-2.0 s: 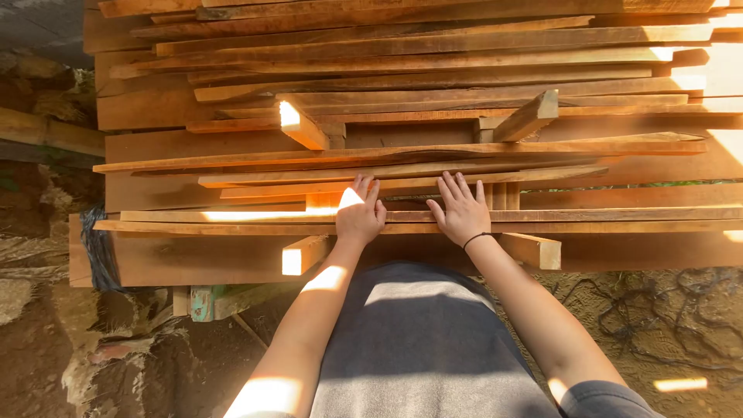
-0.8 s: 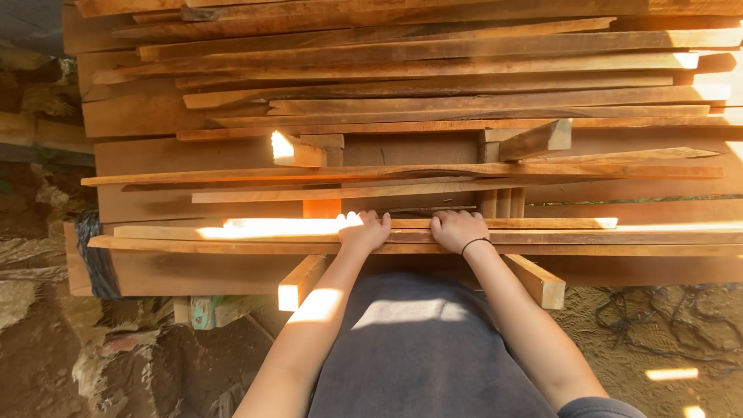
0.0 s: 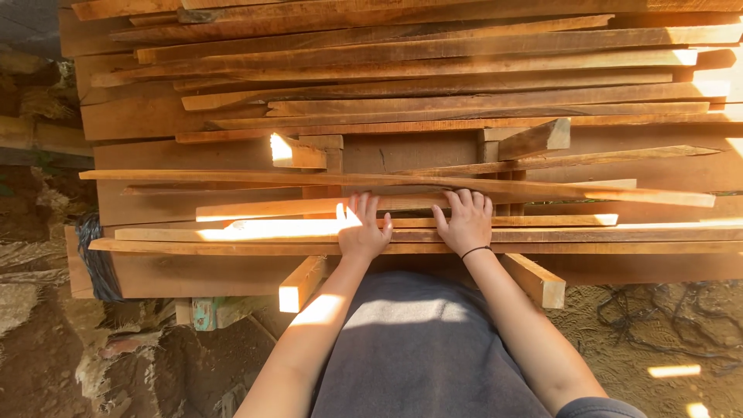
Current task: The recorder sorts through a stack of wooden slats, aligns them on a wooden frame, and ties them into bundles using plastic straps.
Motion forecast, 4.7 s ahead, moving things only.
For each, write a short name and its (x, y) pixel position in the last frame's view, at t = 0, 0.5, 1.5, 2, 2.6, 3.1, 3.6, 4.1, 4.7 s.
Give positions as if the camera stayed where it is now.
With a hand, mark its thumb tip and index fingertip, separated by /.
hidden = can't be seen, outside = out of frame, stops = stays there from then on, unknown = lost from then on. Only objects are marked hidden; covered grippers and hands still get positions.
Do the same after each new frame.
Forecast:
pale wooden slat: (414, 202) (415, 199) (417, 217) (418, 219) (418, 217) (416, 220) stops
pointed wooden slat: (424, 172) (424, 172) (424, 172) (424, 172) (424, 172) (424, 172) (424, 172) (409, 180) (415, 185)
long thin wooden slat: (401, 179) (401, 179) (401, 179) (401, 179) (401, 179) (401, 179) (400, 164) (402, 169) (406, 159)
left hand: (386, 219)/(377, 198) (387, 217)/(376, 194) (382, 210)/(378, 210) (385, 215)/(382, 211) (391, 246)/(382, 210) (394, 247)/(382, 212) (389, 193)/(378, 207) (381, 192)/(380, 186) (382, 191)/(377, 180)
right hand: (434, 208)/(445, 192) (437, 200)/(448, 188) (436, 209)/(441, 206) (426, 226)/(437, 212) (426, 246)/(431, 208) (425, 248)/(431, 210) (421, 183)/(430, 157) (414, 179)/(421, 169) (428, 189)/(441, 177)

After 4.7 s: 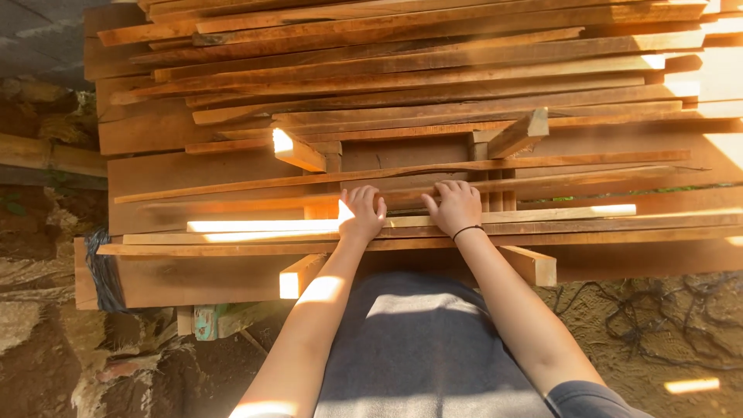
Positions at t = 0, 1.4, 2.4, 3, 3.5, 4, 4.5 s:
pointed wooden slat: (412, 192) (413, 207) (406, 215) stops
long thin wooden slat: (404, 171) (404, 171) (398, 180) (400, 207) stops
left hand: (382, 202)/(377, 191) (386, 204)/(377, 202) (383, 213)/(377, 192) (392, 211)/(375, 196) (389, 208)/(377, 201) (377, 205)/(374, 210) (374, 205)/(374, 207)
right hand: (425, 197)/(437, 186) (420, 197)/(436, 198) (420, 199)/(440, 172) (422, 195)/(438, 203) (418, 199)/(431, 202) (410, 212)/(426, 200) (413, 213)/(416, 199)

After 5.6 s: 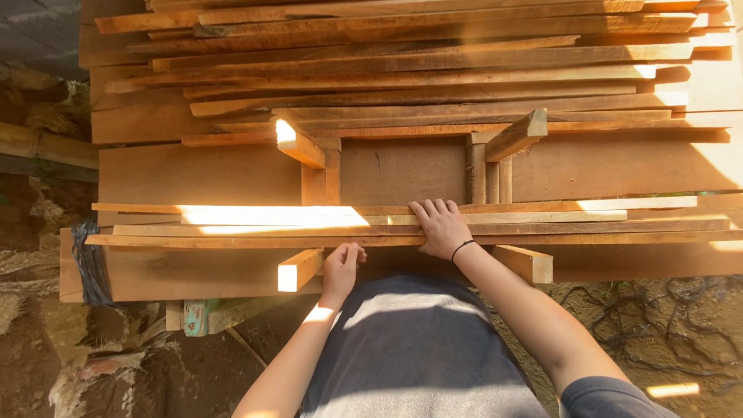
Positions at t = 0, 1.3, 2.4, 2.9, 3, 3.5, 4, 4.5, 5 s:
pale wooden slat: (403, 219) (406, 173) (404, 169) (404, 173) (404, 173) (405, 171) (397, 175) (386, 170) (386, 170)
long thin wooden slat: (396, 209) (398, 168) (397, 162) (398, 168) (399, 168) (401, 163) (395, 163) (364, 160) (364, 160)
bundle of long wooden slats: (409, 235) (407, 185) (404, 179) (405, 183) (404, 185) (406, 183) (397, 186) (370, 184) (370, 184)
left hand: (354, 246)/(362, 254) (361, 159)/(371, 182) (377, 201)/(378, 154) (376, 201)/(382, 155) (375, 199)/(381, 156) (381, 208)/(381, 148) (375, 197)/(374, 167) (140, 235)/(143, 224) (94, 253)/(95, 250)
right hand: (424, 248)/(415, 204) (423, 205)/(420, 157) (424, 202)/(415, 152) (422, 201)/(416, 154) (421, 202)/(415, 154) (420, 206)/(413, 149) (368, 198)/(376, 171) (126, 209)/(116, 198) (105, 254)/(108, 247)

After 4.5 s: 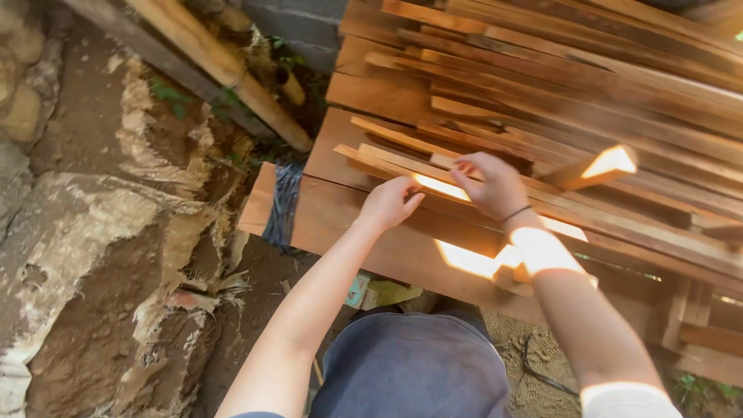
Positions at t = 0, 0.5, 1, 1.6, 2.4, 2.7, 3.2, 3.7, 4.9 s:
black plastic strap: hidden hidden (276, 198) (403, 196) (513, 220) (514, 235) (512, 250) (495, 213) (511, 193)
left hand: (419, 199)/(417, 190) (298, 190)/(297, 187) (278, 193)/(276, 195) (404, 204)/(405, 205) (451, 199)/(457, 198) (452, 211)/(453, 209) (467, 242)/(456, 234) (474, 238)/(467, 239) (523, 176)/(520, 172)
right hand: (454, 175)/(455, 163) (318, 196)/(319, 190) (316, 193)/(316, 188) (386, 141)/(382, 136) (487, 175)/(486, 178) (485, 178)/(489, 179) (517, 178)/(512, 183) (517, 184)/(508, 183) (514, 200)/(512, 201)

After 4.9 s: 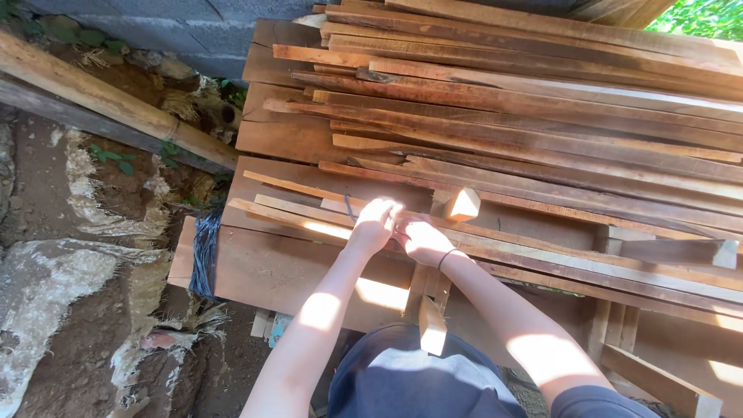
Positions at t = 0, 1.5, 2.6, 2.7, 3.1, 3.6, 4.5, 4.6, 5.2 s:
left hand: (398, 211)/(398, 206) (398, 217)/(397, 221) (392, 201)/(396, 223) (383, 196)/(384, 217) (403, 241)/(403, 232) (409, 229)/(395, 229) (407, 227)/(399, 238) (403, 234)/(395, 241) (396, 243)/(396, 244)
right hand: (396, 235)/(400, 234) (405, 231)/(402, 225) (408, 195)/(411, 202) (410, 192)/(412, 201) (411, 193)/(412, 200) (412, 188)/(408, 197) (406, 209)/(406, 216) (407, 206)/(408, 212) (410, 202)/(413, 209)

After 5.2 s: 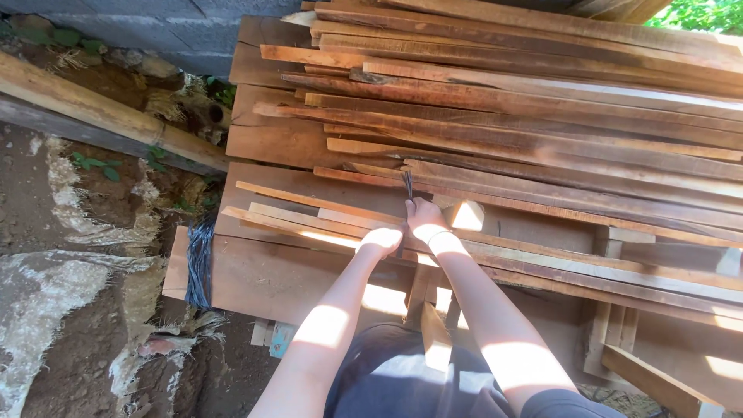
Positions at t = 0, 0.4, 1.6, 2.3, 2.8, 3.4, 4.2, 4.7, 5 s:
left hand: (395, 250)/(395, 249) (403, 244)/(399, 247) (398, 212)/(400, 204) (400, 208)/(401, 207) (400, 207)/(400, 208) (399, 206)/(401, 207) (394, 192)/(391, 200) (376, 176)/(367, 172) (290, 208)/(283, 203)
right hand: (408, 203)/(411, 210) (406, 197)/(402, 200) (402, 204)/(399, 211) (403, 206)/(409, 202) (407, 215)/(406, 213) (406, 214)/(404, 202) (411, 230)/(406, 229) (412, 217)/(404, 199) (336, 196)/(333, 184)

